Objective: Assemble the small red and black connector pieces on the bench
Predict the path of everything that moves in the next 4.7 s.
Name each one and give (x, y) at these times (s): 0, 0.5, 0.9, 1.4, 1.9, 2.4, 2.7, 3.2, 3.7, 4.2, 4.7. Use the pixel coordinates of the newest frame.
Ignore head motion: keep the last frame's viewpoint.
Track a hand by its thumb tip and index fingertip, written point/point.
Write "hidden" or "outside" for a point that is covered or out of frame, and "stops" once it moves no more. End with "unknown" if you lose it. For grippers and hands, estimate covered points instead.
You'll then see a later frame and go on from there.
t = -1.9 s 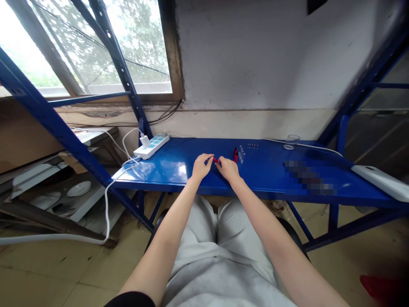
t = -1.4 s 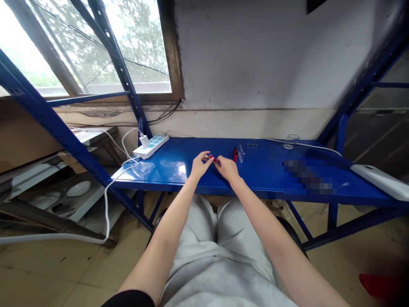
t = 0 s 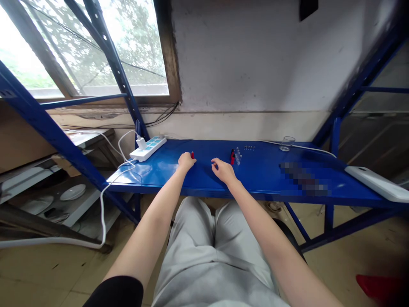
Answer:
red connector sleeve: (233, 160) (233, 160) (233, 160) (230, 161) (228, 161) (222, 159) (224, 161) (224, 161) (228, 161) stops
small silver connector plug: hidden hidden hidden hidden hidden (238, 162) (231, 162) (229, 163) (231, 164) hidden hidden
left hand: (195, 160)/(192, 160) (195, 160)/(192, 160) (201, 154)/(199, 152) (231, 163)/(237, 155) (226, 159)/(228, 159) (218, 160)/(218, 160) (219, 161)/(219, 160) (219, 161)/(219, 160) (223, 164)/(228, 156) (224, 165)/(230, 158) (223, 166)/(231, 159)
right hand: (214, 165)/(211, 162) (214, 164)/(211, 162) (243, 151)/(243, 150) (244, 163)/(244, 161) (238, 165)/(241, 164) (238, 163)/(239, 164) (233, 164)/(233, 166) stops

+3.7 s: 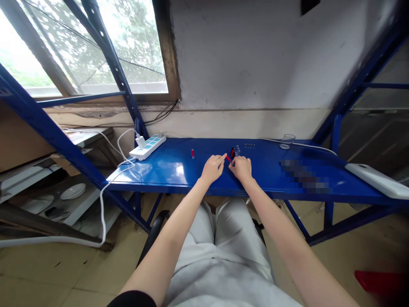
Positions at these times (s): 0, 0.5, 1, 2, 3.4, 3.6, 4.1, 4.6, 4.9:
red connector sleeve: (228, 159) (230, 159) (230, 160) (229, 162) (226, 163) (225, 161) (207, 153) (198, 153) (197, 153)
left hand: (223, 162)/(228, 153) (224, 162)/(229, 155) (223, 164)/(231, 157) (227, 163)/(229, 161) (224, 162)/(225, 160) (222, 160)/(223, 157) (186, 152)/(188, 150) stops
right hand: (233, 164)/(233, 165) (232, 163)/(233, 165) (232, 163)/(234, 166) (231, 164)/(232, 165) (225, 165)/(228, 166) (224, 164)/(226, 164) (205, 160)/(207, 160) (196, 158)/(198, 157) (196, 158)/(198, 157)

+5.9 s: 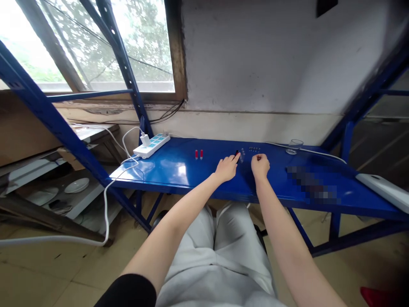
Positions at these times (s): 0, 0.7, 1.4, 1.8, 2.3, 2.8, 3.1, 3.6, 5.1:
black connector sleeve: hidden hidden (223, 161) (224, 161) (229, 163) (227, 164) (216, 155) (206, 154) (207, 153)
small silver connector plug: hidden (242, 161) (232, 160) (231, 161) hidden hidden hidden hidden (207, 158)
left hand: (236, 165)/(240, 154) (233, 161)/(235, 160) (225, 162)/(224, 160) (223, 161)/(223, 159) (226, 165)/(229, 160) (223, 163)/(225, 160) (204, 154)/(207, 155) (194, 156)/(198, 157) (235, 158)/(237, 155)
right hand: (256, 157)/(254, 157) (240, 162)/(243, 162) (236, 162)/(237, 165) (234, 164)/(234, 167) (232, 165)/(232, 166) (228, 166)/(229, 166) (215, 161)/(216, 161) (206, 159)/(207, 158) (240, 160)/(242, 160)

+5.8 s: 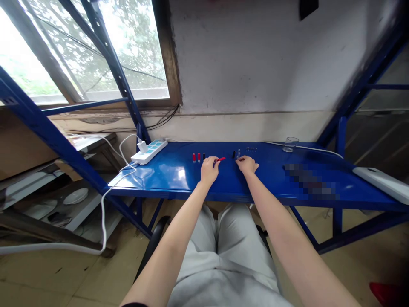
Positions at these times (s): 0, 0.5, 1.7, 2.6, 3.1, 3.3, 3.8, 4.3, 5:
red connector sleeve: (222, 159) (221, 161) (224, 164) (212, 157) stops
black connector sleeve: (234, 153) (234, 153) (234, 153) (234, 153) (234, 153) (234, 153) (232, 154) (222, 161) (224, 162)
left hand: (217, 162)/(219, 160) (216, 162)/(217, 161) (221, 165)/(222, 163) (198, 157)/(203, 157) (201, 157)/(206, 158) (206, 157)/(211, 161) (210, 159)/(214, 162) (219, 164)/(223, 157) (214, 160)/(214, 159)
right hand: (238, 161)/(238, 162) (229, 163)/(229, 165) (227, 165)/(227, 166) (211, 163)/(213, 162) (217, 161)/(218, 160) (236, 159)/(238, 160) (230, 158)/(232, 158) (221, 163)/(221, 164) (224, 163)/(222, 163)

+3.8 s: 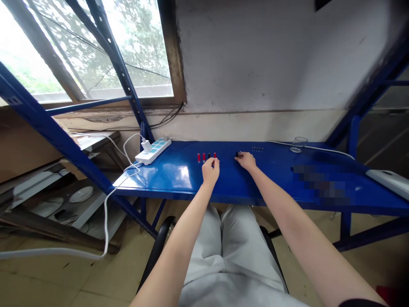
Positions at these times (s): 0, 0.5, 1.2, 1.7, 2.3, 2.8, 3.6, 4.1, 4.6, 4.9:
black connector sleeve: (238, 154) (229, 163) (231, 163) (229, 163) (228, 163) (223, 157) stops
left hand: (217, 160)/(221, 163) (225, 166)/(230, 158) (221, 161)/(221, 160) (226, 165)/(225, 164) (226, 166)/(225, 164) (202, 158)/(206, 159) (221, 164)/(222, 169) stops
right hand: (236, 158)/(238, 159) (228, 164)/(227, 165) (230, 164)/(228, 163) (230, 166)/(227, 159) (229, 166)/(227, 161) (221, 161)/(223, 161) (233, 160)/(232, 162) stops

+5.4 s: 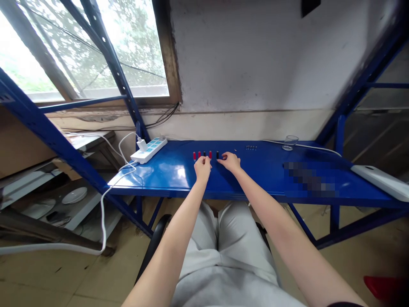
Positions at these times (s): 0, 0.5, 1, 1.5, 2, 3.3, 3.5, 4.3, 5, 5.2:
black connector sleeve: (217, 155) (218, 154) (220, 159) (220, 159) (221, 159) (215, 160) (215, 159) (221, 161) (232, 151) (231, 151)
left hand: (207, 158)/(211, 162) (208, 157)/(211, 162) (217, 159)/(218, 158) (217, 160)/(218, 158) (218, 161)/(217, 159) (210, 155)/(213, 164) (209, 155)/(212, 163) (221, 160)/(220, 167) stops
right hand: (219, 160)/(222, 157) (216, 157)/(218, 158) (223, 161)/(219, 157) (226, 155)/(226, 165) (227, 154)/(228, 164) (223, 158)/(222, 162) (222, 159)/(220, 159) (223, 164)/(222, 167) (230, 155)/(232, 157) (231, 154)/(233, 156)

